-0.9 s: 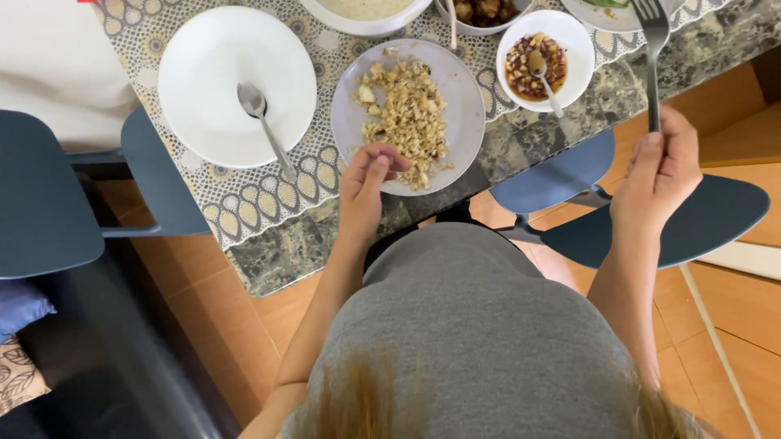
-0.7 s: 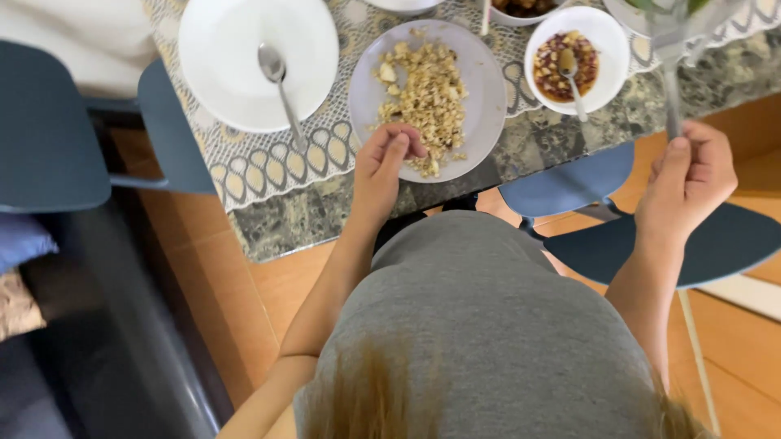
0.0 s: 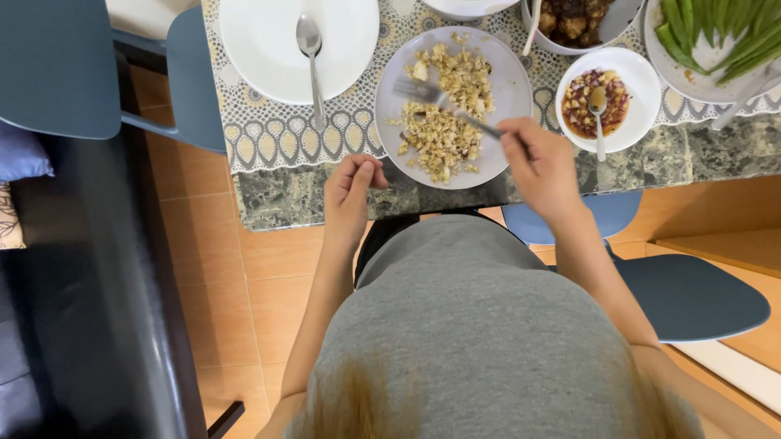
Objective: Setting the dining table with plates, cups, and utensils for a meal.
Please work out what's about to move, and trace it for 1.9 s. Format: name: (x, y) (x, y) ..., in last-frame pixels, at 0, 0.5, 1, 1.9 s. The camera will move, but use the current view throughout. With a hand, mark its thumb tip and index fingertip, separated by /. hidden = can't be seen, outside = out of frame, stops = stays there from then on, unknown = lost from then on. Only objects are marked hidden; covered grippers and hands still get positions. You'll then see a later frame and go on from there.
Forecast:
silver metal fork: (460, 113) (689, 37) (658, 1) (633, 43)
left hand: (369, 164)/(380, 167) (389, 143)/(400, 147) (382, 150)/(392, 152) (373, 155)/(382, 157)
right hand: (509, 138)/(504, 131) (705, 53)/(698, 36) (686, 16)/(674, 11) (634, 62)/(642, 45)

